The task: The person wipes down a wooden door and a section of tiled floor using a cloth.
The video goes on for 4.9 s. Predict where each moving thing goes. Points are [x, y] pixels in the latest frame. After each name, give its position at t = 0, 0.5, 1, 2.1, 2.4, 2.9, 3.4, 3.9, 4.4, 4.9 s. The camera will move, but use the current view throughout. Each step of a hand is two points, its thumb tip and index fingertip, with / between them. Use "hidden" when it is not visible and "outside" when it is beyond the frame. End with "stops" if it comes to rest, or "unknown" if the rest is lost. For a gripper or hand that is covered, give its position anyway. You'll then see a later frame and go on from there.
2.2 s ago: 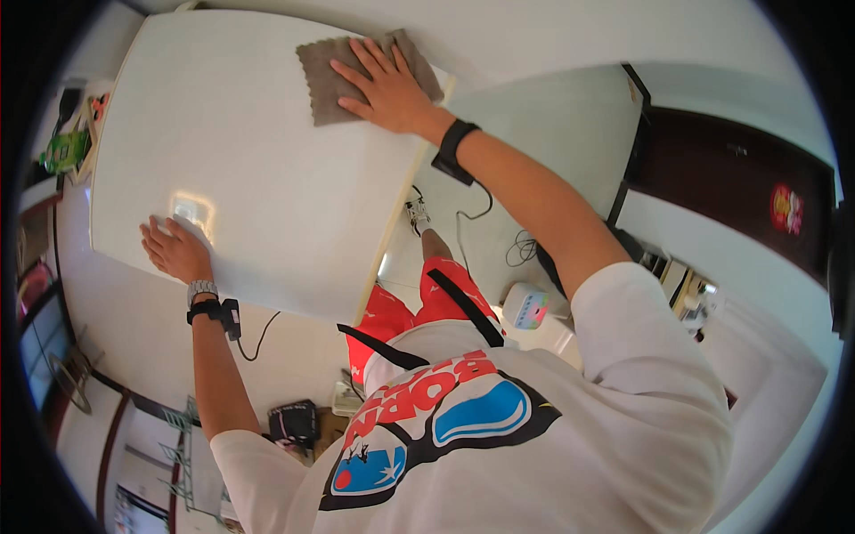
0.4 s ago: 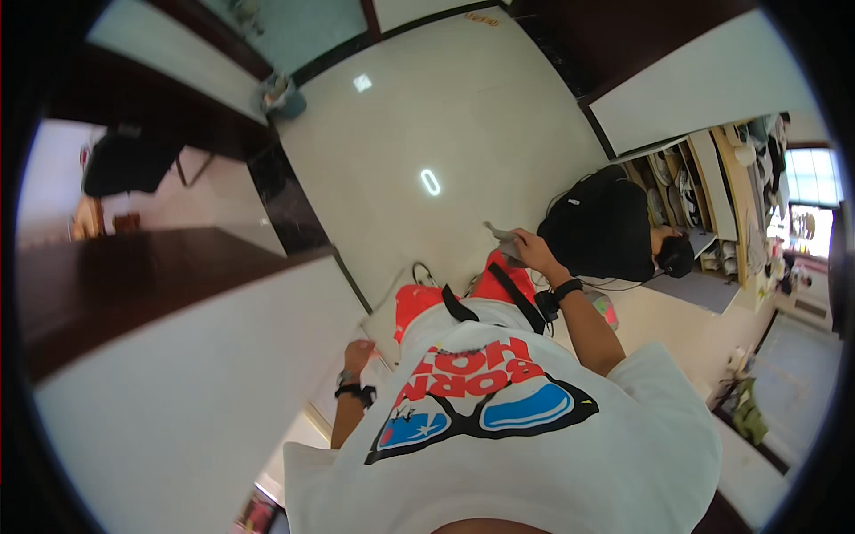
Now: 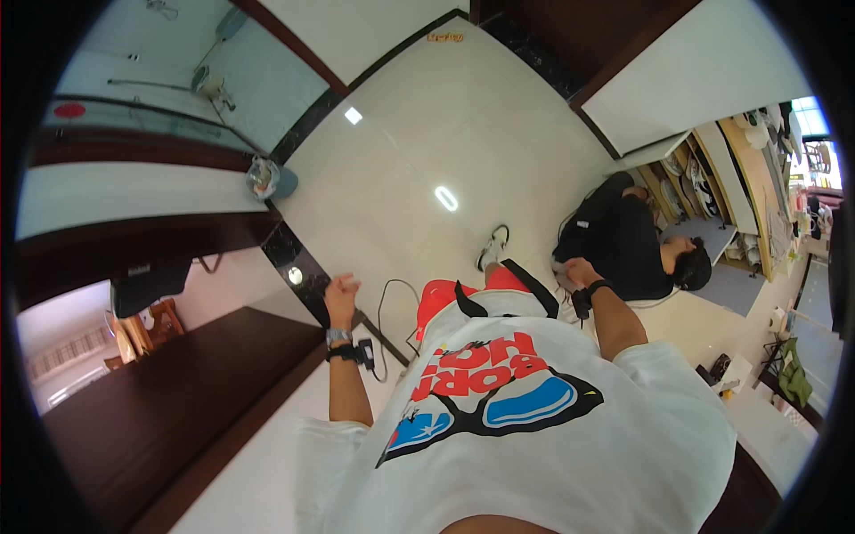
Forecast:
gray cleaning cloth: [564, 274] [541, 121] [545, 49] [527, 76] [527, 72] [531, 56] [532, 56] [537, 52] [516, 54] [547, 52]
left hand: [356, 282]/[354, 275] [404, 154]/[405, 154] outside [450, 39]/[444, 46] [470, 33]/[466, 42] [506, 35]/[514, 35] stops
right hand: [561, 264]/[557, 259] [552, 123]/[546, 119] [551, 51]/[544, 49] [530, 76]/[529, 79] [530, 71]/[529, 73] [531, 65]/[529, 56] [530, 62]/[530, 54] [539, 55]/[539, 49] [515, 58]/[513, 53] [547, 56]/[546, 51]

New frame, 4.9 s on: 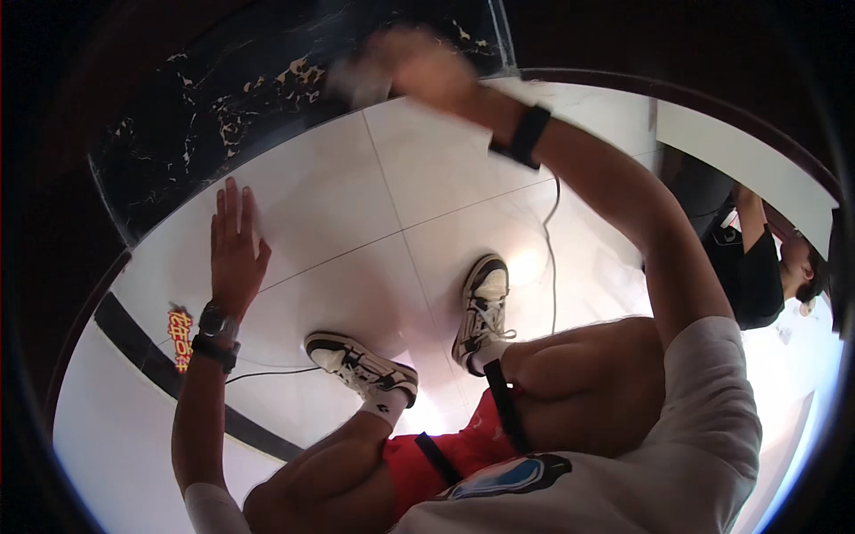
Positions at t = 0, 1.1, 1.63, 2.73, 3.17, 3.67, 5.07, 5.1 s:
gray cleaning cloth: [363, 76] [404, 8] [338, 113] [324, 83] [294, 122] [307, 235] [310, 234] [317, 262]
right hand: [387, 90]/[360, 79] [423, 39]/[391, 19] [381, 107]/[353, 103] [343, 103]/[318, 99] [323, 123]/[301, 121] [323, 242]/[298, 252] [315, 249]/[303, 254] [321, 268]/[313, 271]

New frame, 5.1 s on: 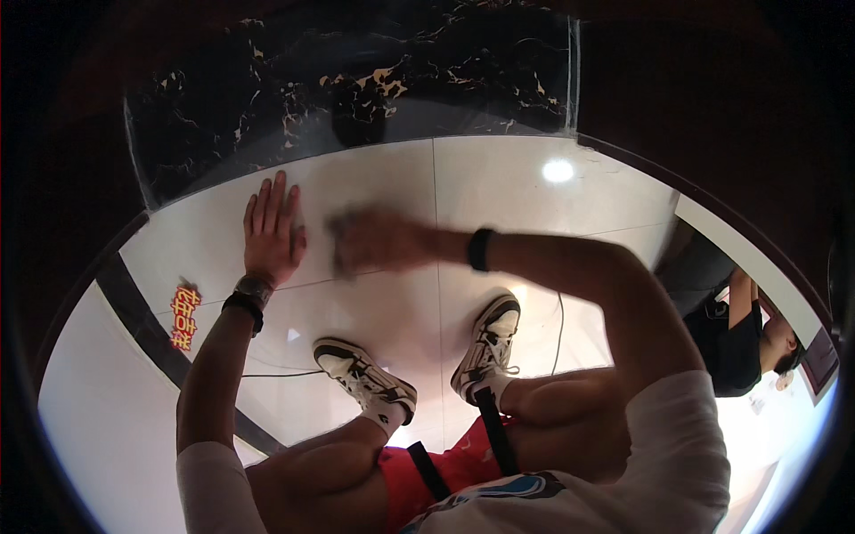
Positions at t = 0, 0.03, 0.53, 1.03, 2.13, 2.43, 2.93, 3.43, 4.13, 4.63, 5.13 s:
gray cleaning cloth: [353, 242] [353, 270] [396, 29] [337, 181] [337, 181] [383, 156] [271, 85] [393, 162] [228, 107] [316, 122] [262, 157]
right hand: [356, 258]/[343, 260] [357, 277]/[348, 278] [416, 53]/[399, 26] [415, 142]/[399, 125] [432, 227]/[418, 215] [429, 221]/[419, 213] [429, 221]/[420, 214] [433, 224]/[419, 213] stops

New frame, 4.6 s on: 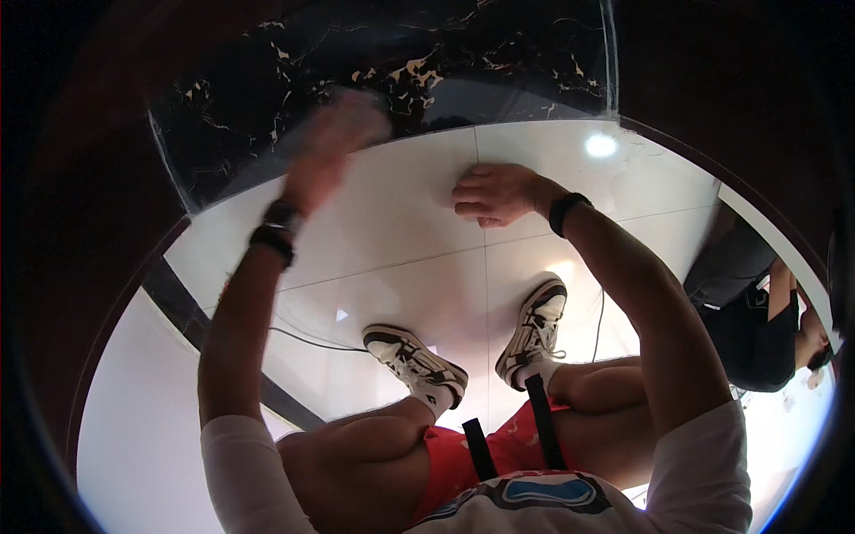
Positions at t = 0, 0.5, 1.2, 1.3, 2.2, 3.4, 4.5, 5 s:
gray cleaning cloth: [350, 123] [299, 163] [366, 136] [400, 153] [390, 117] [283, 58] [270, 91] [383, 23]
left hand: [336, 152]/[362, 124] [317, 167]/[304, 131] [385, 156]/[394, 119] [414, 186]/[436, 152] [398, 140]/[424, 112] [305, 63]/[287, 32] [283, 106]/[273, 81] [404, 35]/outside

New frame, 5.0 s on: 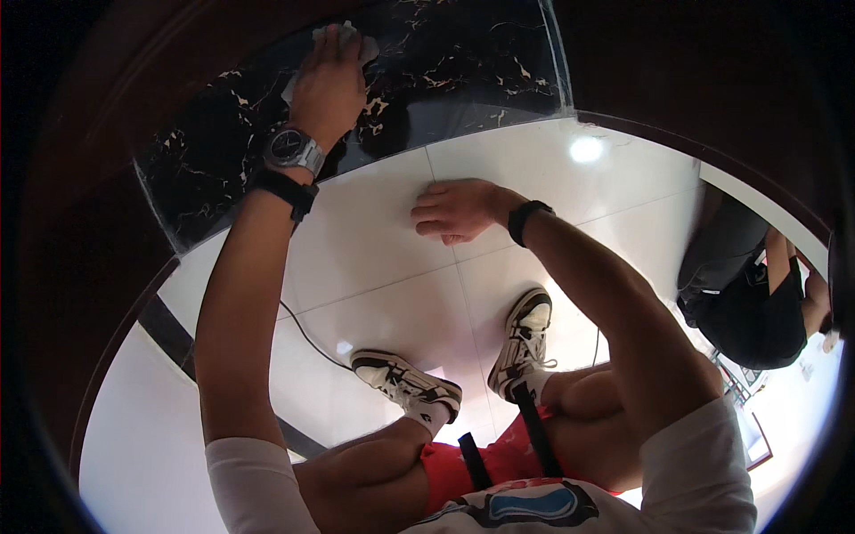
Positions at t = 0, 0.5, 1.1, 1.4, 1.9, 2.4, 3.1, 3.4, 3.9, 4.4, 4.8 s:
gray cleaning cloth: [331, 60] [350, 59] [334, 73] [350, 55] [349, 69] [348, 63] [355, 51] [350, 61] [366, 56] [426, 53] [425, 84]
left hand: [350, 69]/[357, 33] [369, 79]/[379, 38] [368, 84]/[350, 46] [371, 66]/[374, 29] [374, 75]/[369, 38] [380, 62]/[371, 32] [377, 50]/[378, 24] [376, 58]/[377, 31] [393, 63]/[396, 33] [450, 63]/[460, 30] [453, 99]/[469, 66]

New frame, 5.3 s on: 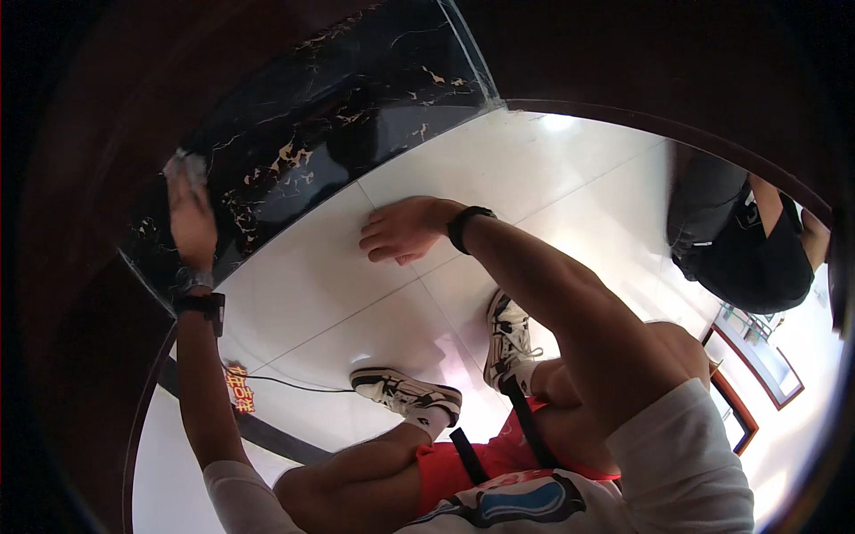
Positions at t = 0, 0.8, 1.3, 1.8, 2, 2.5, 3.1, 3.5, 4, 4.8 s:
gray cleaning cloth: [186, 176] [388, 148] [237, 176] [362, 156] [362, 156] [362, 156] [361, 181] [332, 311] [385, 47] [403, 49]
left hand: [200, 183]/[188, 158] [394, 159]/[414, 134] [251, 182]/[242, 150] [328, 159]/[304, 120] [221, 190]/[202, 165] [223, 197]/[206, 171] [225, 202]/[208, 176] [223, 206]/[208, 177] [223, 201]/[209, 173] [223, 207]/[209, 180]
right hand: [394, 263]/[371, 252] [394, 257]/[378, 255] [388, 262]/[370, 256] [399, 258]/[381, 251] [394, 258]/[375, 251] [397, 263]/[384, 257] [373, 212]/[355, 192] [349, 315]/[333, 325] [377, 77]/[365, 53] [388, 71]/[404, 63]

